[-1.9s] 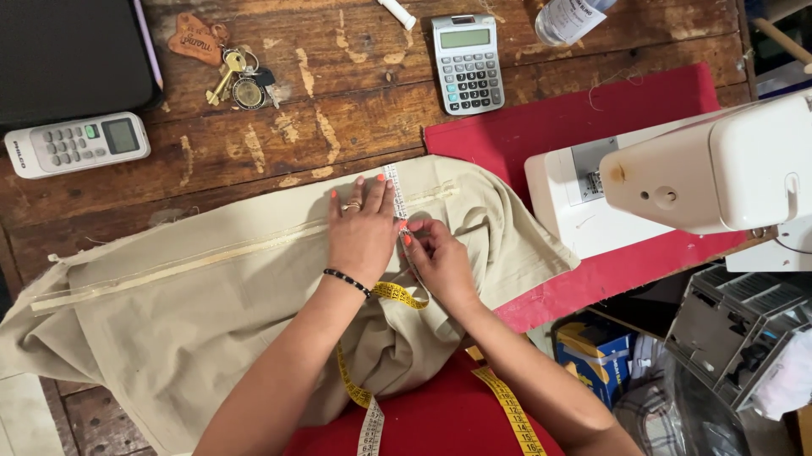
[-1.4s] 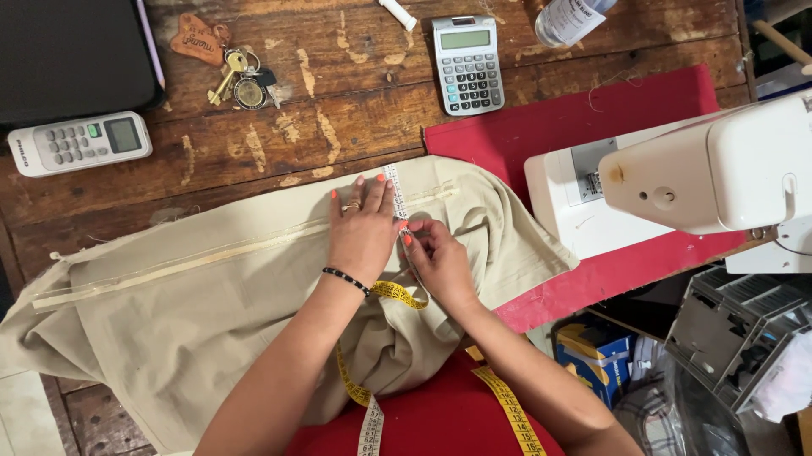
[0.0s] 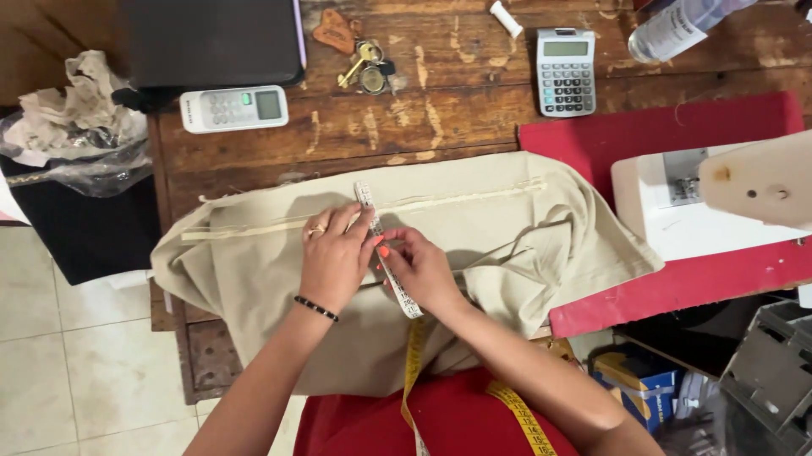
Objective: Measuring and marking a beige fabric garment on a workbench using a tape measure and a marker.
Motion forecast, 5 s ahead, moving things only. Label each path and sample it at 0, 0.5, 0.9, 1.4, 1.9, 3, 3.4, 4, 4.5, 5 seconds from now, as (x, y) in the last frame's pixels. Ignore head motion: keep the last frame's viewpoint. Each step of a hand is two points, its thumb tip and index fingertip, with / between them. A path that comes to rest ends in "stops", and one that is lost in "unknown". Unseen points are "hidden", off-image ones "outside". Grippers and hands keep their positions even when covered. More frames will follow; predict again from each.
yellow and white tape measure: (410, 308) (385, 304) (386, 303) (385, 303) (386, 304) (384, 303) (381, 307) (290, 317) stops
left hand: (375, 237)/(373, 209) (365, 227)/(358, 189) (364, 225)/(357, 186) (363, 224)/(357, 184) (363, 223)/(357, 184) (335, 232)/(334, 199) (250, 244)/(239, 211) (223, 220)/(229, 197) (239, 207)/(243, 190) (256, 228)/(250, 196)
right hand: (386, 251)/(383, 236) (370, 247)/(371, 234) (367, 244)/(369, 232) (365, 243)/(368, 230) (367, 243)/(368, 230) (369, 245)/(368, 229) (361, 248)/(361, 231) (268, 262)/(266, 242) (264, 263)/(258, 242) (254, 264)/(253, 243)

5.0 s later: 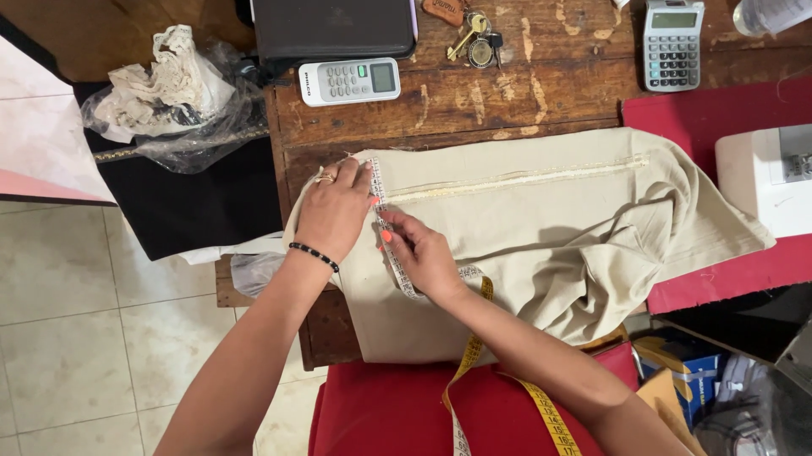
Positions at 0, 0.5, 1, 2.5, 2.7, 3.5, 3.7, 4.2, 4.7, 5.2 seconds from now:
yellow and white tape measure: (410, 290) (407, 289) (409, 290) (444, 330) (426, 349) (602, 347) (607, 393) (375, 402) stops
beige fabric garment: (514, 237) (514, 237) (514, 237) (514, 237) (514, 237) (514, 237) (514, 237) (514, 237) (523, 235) (533, 238)
left hand: (370, 202)/(367, 169) (370, 208)/(365, 169) (371, 207)/(365, 166) (396, 299)/(409, 278) (464, 368)/(473, 341) outside/(254, 444) outside (329, 400)/(320, 388) (314, 227)/(290, 217) (368, 246)/(361, 219)
right hand: (385, 235)/(381, 215) (384, 237)/(379, 215) (385, 234)/(379, 212) (447, 319)/(426, 293) (546, 455)/(483, 378) (675, 387)/(656, 398) (634, 414)/(652, 437) (559, 383)/(569, 380) (360, 174)/(360, 161) (388, 167)/(384, 154)

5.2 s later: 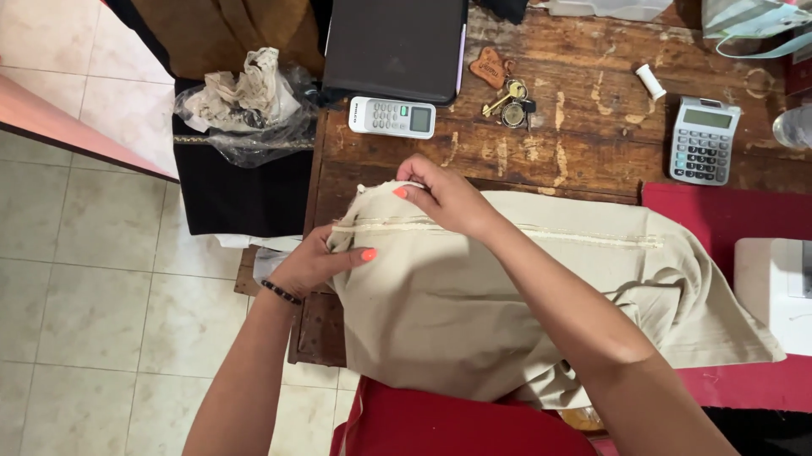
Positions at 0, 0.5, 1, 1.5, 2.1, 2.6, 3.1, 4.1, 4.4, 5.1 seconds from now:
beige fabric garment: (533, 291) (533, 290) (535, 289) (536, 286) (533, 288) (531, 287) (533, 289) (521, 292) (522, 294) (501, 294)
left hand: (370, 258)/(371, 233) (361, 237)/(352, 216) (360, 235)/(351, 211) (349, 218)/(342, 213) (367, 237)/(352, 222) (366, 230)/(339, 212) (353, 223)/(338, 211) stops
right hand: (403, 192)/(402, 181) (379, 211)/(376, 201) (371, 223)/(374, 217) (392, 224)/(394, 219) (375, 219)/(374, 220) (376, 220)/(376, 220) (379, 215)/(375, 204) (382, 233)/(376, 232) (381, 235)/(377, 233) (458, 242)/(450, 236)

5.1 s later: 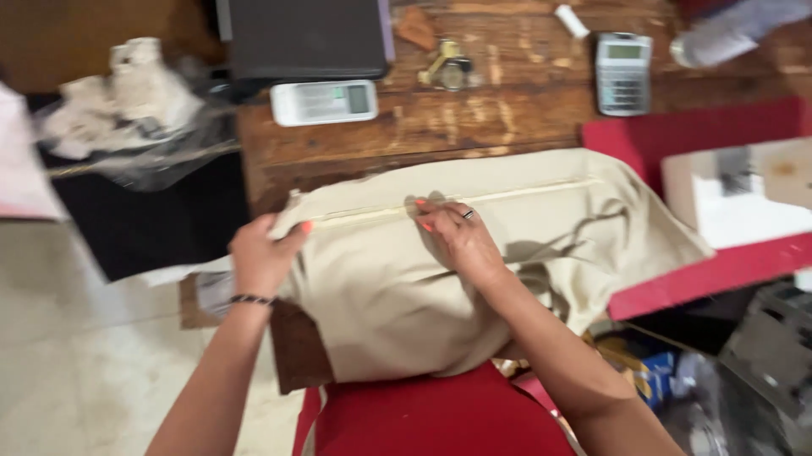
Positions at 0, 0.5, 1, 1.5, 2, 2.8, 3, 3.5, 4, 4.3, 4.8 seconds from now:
beige fabric garment: (469, 260) (460, 261) (469, 259) (488, 256) (482, 257) (488, 256) (488, 256) (487, 259) (478, 256) (465, 260) (458, 265)
left hand: (304, 229)/(288, 220) (308, 225)/(295, 232) (310, 226)/(290, 223) (306, 229)/(293, 218) (305, 227)/(295, 218) (315, 228)/(304, 219) (323, 227)/(310, 218) (301, 230)/(285, 216) (388, 262)/(362, 214) (383, 271)/(350, 220) (387, 267)/(354, 218)
right hand: (427, 225)/(418, 220) (539, 212)/(535, 207) (575, 202)/(572, 195) (335, 219)/(326, 213) (334, 224)/(326, 221) (337, 220)/(334, 219) (337, 223)/(334, 221) (339, 234)/(334, 212) (389, 255)/(384, 213) (455, 254)/(456, 204) (553, 226)/(578, 178)

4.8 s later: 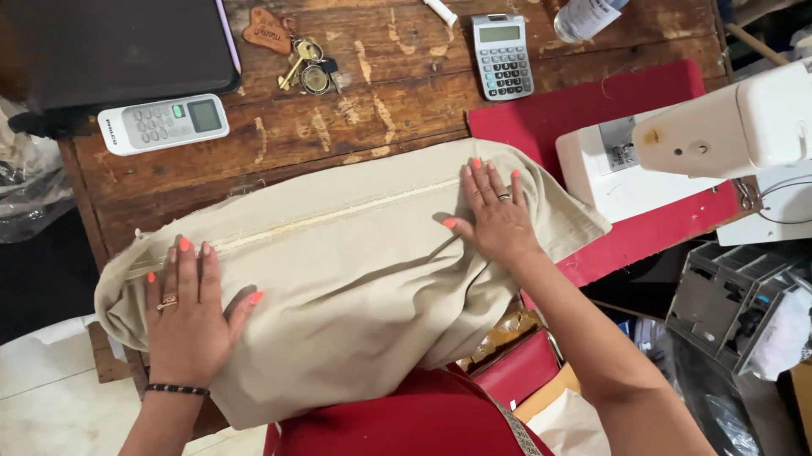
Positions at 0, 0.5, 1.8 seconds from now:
beige fabric garment: (349, 279) (367, 271) (366, 273)
right hand: (447, 222)/(465, 169) (451, 227)/(472, 169) (464, 232)/(482, 179)

